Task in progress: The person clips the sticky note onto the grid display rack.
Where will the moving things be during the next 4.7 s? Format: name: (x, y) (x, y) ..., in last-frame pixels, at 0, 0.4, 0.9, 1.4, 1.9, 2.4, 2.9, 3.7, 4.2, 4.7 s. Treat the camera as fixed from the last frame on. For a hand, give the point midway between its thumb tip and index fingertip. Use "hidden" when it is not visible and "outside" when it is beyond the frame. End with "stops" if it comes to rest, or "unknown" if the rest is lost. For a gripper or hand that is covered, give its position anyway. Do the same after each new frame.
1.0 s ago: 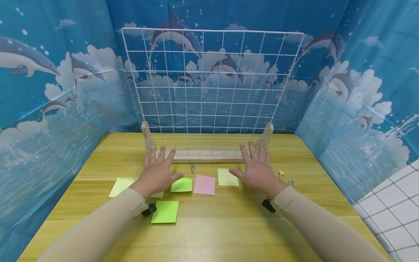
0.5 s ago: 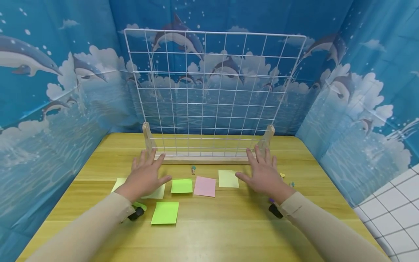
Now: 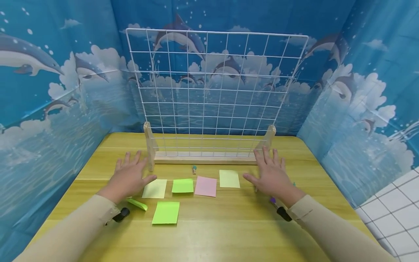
pale yellow sticky note: (126, 188) (126, 188) (126, 188) (126, 188) (126, 188) (126, 188) (128, 189) (128, 187) (129, 172) (145, 149)
left hand: (160, 166) (147, 168) (137, 172) (133, 177) (131, 182) (131, 183) (131, 184) (130, 180) (129, 166) (141, 141)
right hand: (255, 161) (263, 163) (277, 163) (291, 166) (298, 173) (297, 178) (296, 182) stops

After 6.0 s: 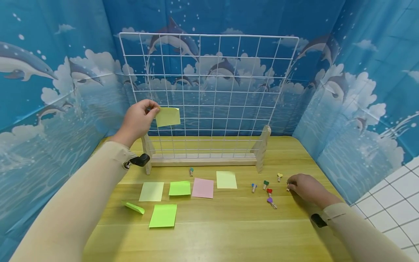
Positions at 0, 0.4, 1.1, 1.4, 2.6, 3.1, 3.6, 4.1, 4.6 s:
wooden clip with teal heart: (288, 188) (288, 188) (288, 189) (287, 188) (257, 161) (239, 149) (223, 138) (200, 126) (182, 114)
right hand: (294, 186) (294, 187) (294, 188) (293, 189) (265, 163) (248, 149) (232, 138) (208, 126) (189, 113)

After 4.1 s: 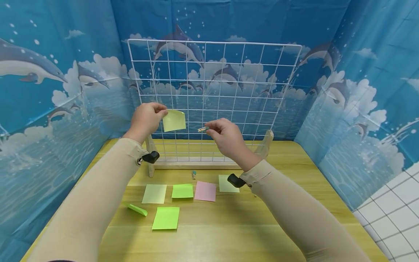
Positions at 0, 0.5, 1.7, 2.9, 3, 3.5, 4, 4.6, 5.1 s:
wooden clip with teal heart: (204, 130) (187, 117) (179, 110) (177, 110) stops
right hand: (212, 129) (193, 116) (186, 107) (184, 105) (184, 105) (183, 106) (181, 106) (180, 107) (181, 110)

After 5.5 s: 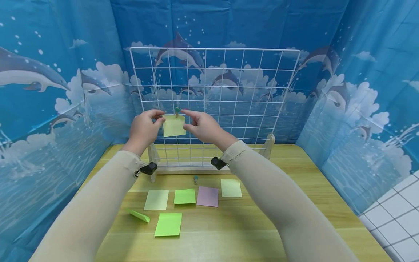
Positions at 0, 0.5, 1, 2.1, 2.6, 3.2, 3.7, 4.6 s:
left hand: (172, 116) (169, 117) (168, 123) (165, 148) (163, 156) (160, 165) (156, 174) (155, 186)
right hand: (188, 118) (196, 123) (206, 129) (232, 150) (245, 163) (253, 172) (262, 176) (269, 183)

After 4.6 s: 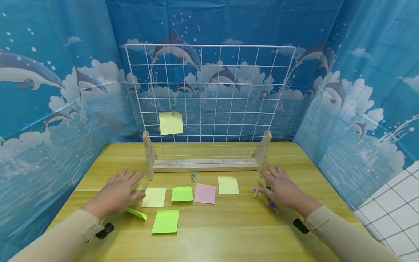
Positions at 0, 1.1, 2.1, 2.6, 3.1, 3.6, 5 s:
neon green sticky note: (137, 214) (135, 217) (134, 220) (132, 221) (131, 224) (130, 223) (167, 164)
left hand: (152, 184) (143, 203) (142, 206) (142, 205) (141, 210) (141, 211) (167, 156)
right hand: (265, 179) (272, 186) (274, 191) (275, 192) (282, 185) stops

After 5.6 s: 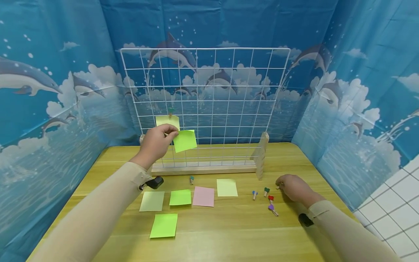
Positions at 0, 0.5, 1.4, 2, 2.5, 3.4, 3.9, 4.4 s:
neon green sticky note: (185, 140) (190, 130) (192, 126) stops
wooden clip with yellow heart: (278, 187) (278, 187) (279, 186) (279, 187) (279, 187) (279, 184) (265, 184) (244, 166)
left hand: (185, 133) (190, 122) (190, 114) stops
right hand: (284, 186) (285, 188) (285, 188) (285, 189) (285, 189) (284, 186) (270, 185) (250, 165)

